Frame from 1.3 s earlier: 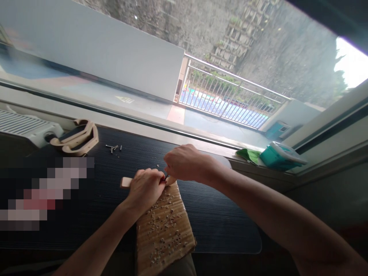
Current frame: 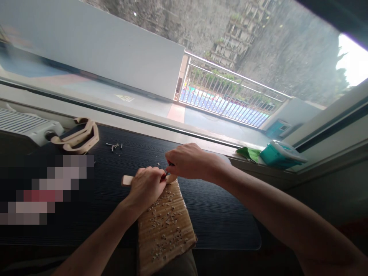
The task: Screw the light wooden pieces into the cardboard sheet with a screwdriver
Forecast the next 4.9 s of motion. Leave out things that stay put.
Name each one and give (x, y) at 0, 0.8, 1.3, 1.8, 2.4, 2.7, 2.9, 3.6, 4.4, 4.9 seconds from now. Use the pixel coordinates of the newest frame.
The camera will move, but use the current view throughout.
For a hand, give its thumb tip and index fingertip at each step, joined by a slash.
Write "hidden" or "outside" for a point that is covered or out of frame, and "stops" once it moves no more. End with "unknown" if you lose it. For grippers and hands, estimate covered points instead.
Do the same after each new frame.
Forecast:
black-handled screwdriver: (168, 171) (168, 167) (168, 170) (169, 171) (170, 164) (171, 164) (169, 171) (165, 167) (170, 161) (166, 169)
right hand: (170, 168)/(174, 167) (173, 168)/(168, 166) (170, 168)/(173, 167) (172, 166)/(175, 170) (171, 164)/(171, 166) (171, 165)/(173, 164) (175, 169)/(173, 172) (169, 165)/(166, 167) (169, 162)/(170, 164) (172, 166)/(172, 170)

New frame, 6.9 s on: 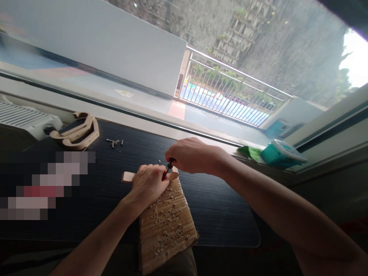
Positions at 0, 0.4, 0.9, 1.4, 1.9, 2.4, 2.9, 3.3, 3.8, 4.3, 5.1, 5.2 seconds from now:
black-handled screwdriver: (170, 165) (171, 166) (168, 168) (167, 171) (165, 171) (165, 173) (185, 161) (206, 185) (200, 181) (170, 189) (181, 185) (180, 187)
light wooden piece with two holes: (150, 178) (152, 179) (149, 181) (148, 183) (152, 183) (152, 182) (155, 184) (160, 209) (157, 209) (156, 209) (159, 211) (159, 212)
cardboard sheet studded with screws: (167, 219) (168, 220) (169, 221) (171, 221) (172, 222) (171, 221) (175, 217) (188, 205) (175, 208) (178, 207) (175, 207) (175, 208)
left hand: (168, 174)/(163, 180) (164, 178)/(163, 177) (140, 186)/(144, 177) (140, 185)/(147, 181) (153, 183)/(155, 180) (156, 182)/(154, 184) (156, 183)/(152, 186) (164, 191)/(164, 180) (168, 178)/(172, 175) (167, 178)/(171, 180) (167, 181)/(167, 184) (167, 181)/(167, 184)
right hand: (176, 164)/(173, 167) (170, 162)/(174, 164) (170, 163)/(171, 167) (170, 167)/(171, 171) (169, 167)/(169, 172) (167, 165)/(166, 170) (189, 163)/(185, 165) (206, 188)/(205, 183) (204, 185)/(201, 179) (166, 187)/(163, 183) (175, 183)/(175, 185) (174, 184)/(175, 185)

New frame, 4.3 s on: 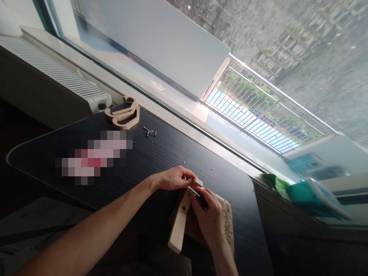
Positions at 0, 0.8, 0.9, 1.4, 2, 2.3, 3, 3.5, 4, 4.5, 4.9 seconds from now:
black-handled screwdriver: (198, 198) (211, 198) (209, 199) (208, 198) (200, 200) stops
light wooden piece with two holes: (182, 214) (183, 216) (182, 216) (183, 218) (184, 216) (185, 216) (194, 220) (198, 221) (198, 222) (198, 221) (195, 219)
cardboard sheet studded with screws: (206, 221) (200, 219) (200, 220) (201, 220) (203, 218) (204, 218) (222, 224) (226, 225) (227, 226) (225, 224) (223, 223)
left hand: (200, 186)/(200, 188) (198, 188)/(195, 191) (197, 188)/(194, 190) (196, 187)/(193, 190) (196, 188)/(193, 191) (195, 188)/(193, 190) (187, 189)/(189, 192) (195, 197)/(195, 197) (195, 198)/(195, 198) (194, 198)/(196, 198) (192, 195)/(194, 198)
right hand: (195, 195)/(192, 188) (205, 194)/(203, 194) (204, 194)/(203, 195) (203, 194)/(202, 196) (194, 197)/(192, 195) (193, 197)/(191, 195) (195, 198)/(192, 197) (196, 199)/(193, 196) (197, 201)/(193, 197) stops

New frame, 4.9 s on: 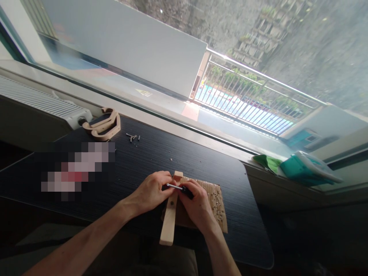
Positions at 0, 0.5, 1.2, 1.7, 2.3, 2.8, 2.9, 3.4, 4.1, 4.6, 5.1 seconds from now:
black-handled screwdriver: (182, 189) (199, 187) (186, 183) (180, 184) (178, 185) (178, 185) (179, 184) (181, 182) (180, 180) (184, 179) (188, 178)
cardboard sheet studded with screws: (197, 205) (195, 206) (195, 208) (196, 209) (192, 209) (192, 210) (192, 210) (194, 210) stops
left hand: (175, 187)/(178, 190) (173, 187)/(177, 189) (173, 187)/(176, 191) (175, 188)/(176, 191) (160, 178)/(166, 178) (172, 187)/(177, 190) (173, 187)/(178, 191) (178, 188)/(181, 191) (177, 187)/(181, 192) (174, 186)/(176, 190) (175, 185)/(179, 187)
right hand: (181, 191)/(176, 190) (203, 192)/(195, 186) (192, 183)/(193, 192) (188, 183)/(187, 192) (186, 181)/(182, 190) (188, 179)/(188, 191) (188, 179)/(187, 190) (186, 180)/(187, 187) (184, 178)/(186, 184) (185, 180)/(184, 187) (195, 176)/(197, 183)

